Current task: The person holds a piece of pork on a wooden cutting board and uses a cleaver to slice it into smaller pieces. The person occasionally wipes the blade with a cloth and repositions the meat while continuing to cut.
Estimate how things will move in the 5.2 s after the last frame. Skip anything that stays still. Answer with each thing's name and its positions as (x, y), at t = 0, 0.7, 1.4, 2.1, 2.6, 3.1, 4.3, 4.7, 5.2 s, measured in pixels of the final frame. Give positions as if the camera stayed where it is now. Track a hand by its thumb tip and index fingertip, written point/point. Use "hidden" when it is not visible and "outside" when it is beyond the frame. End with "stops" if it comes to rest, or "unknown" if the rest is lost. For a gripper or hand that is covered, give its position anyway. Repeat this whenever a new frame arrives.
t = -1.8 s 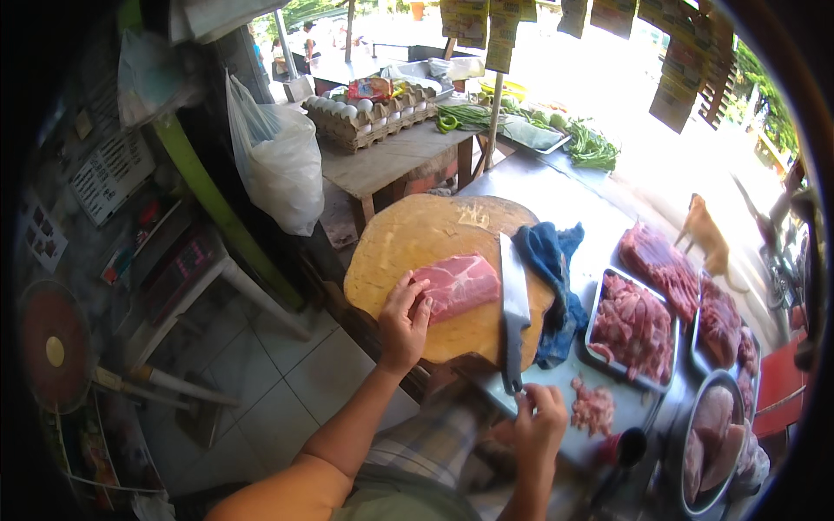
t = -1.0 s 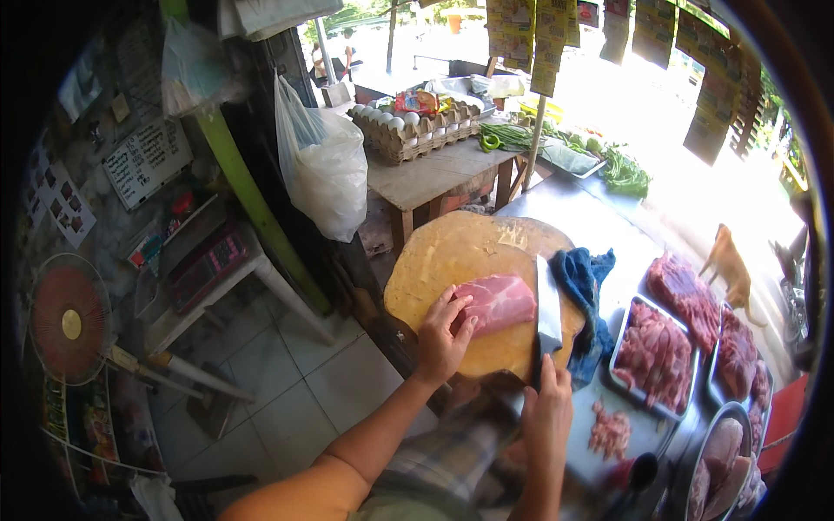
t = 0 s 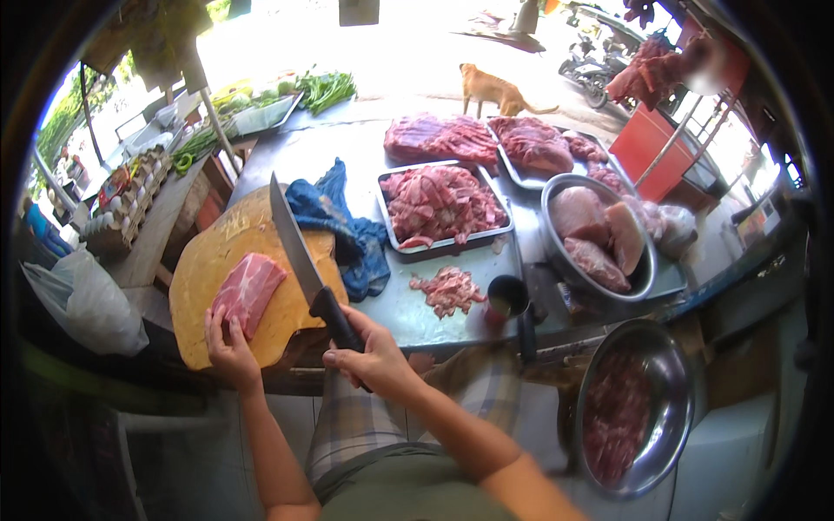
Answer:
large black-handled knife: (313, 284) (385, 280) (363, 275) (365, 285) (365, 278) (363, 278) (375, 285) stops
right hand: (325, 357)/(327, 304) (382, 346)/(386, 309) (377, 343)/(377, 307) (380, 348)/(377, 315) (380, 341)/(378, 310) (378, 344)/(376, 313) (388, 342)/(385, 317) stops

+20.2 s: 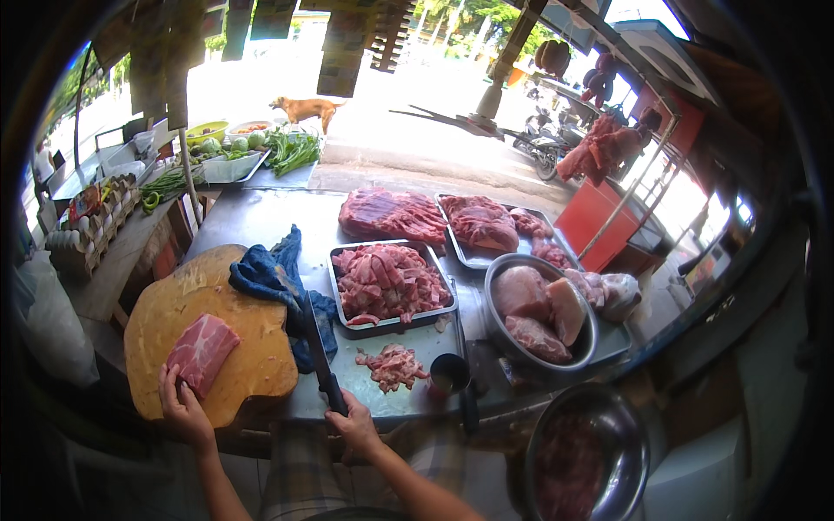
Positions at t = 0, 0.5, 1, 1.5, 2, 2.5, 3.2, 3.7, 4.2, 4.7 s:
left hand: (180, 385)/(174, 369) (192, 379)/(183, 369) (190, 376)/(183, 368) (182, 382)/(173, 365) (204, 357)/(197, 320) (237, 344)/(221, 313) (218, 329)/(200, 309) (173, 352)/(202, 321) (226, 360)/(195, 337) (209, 355)/(178, 349)

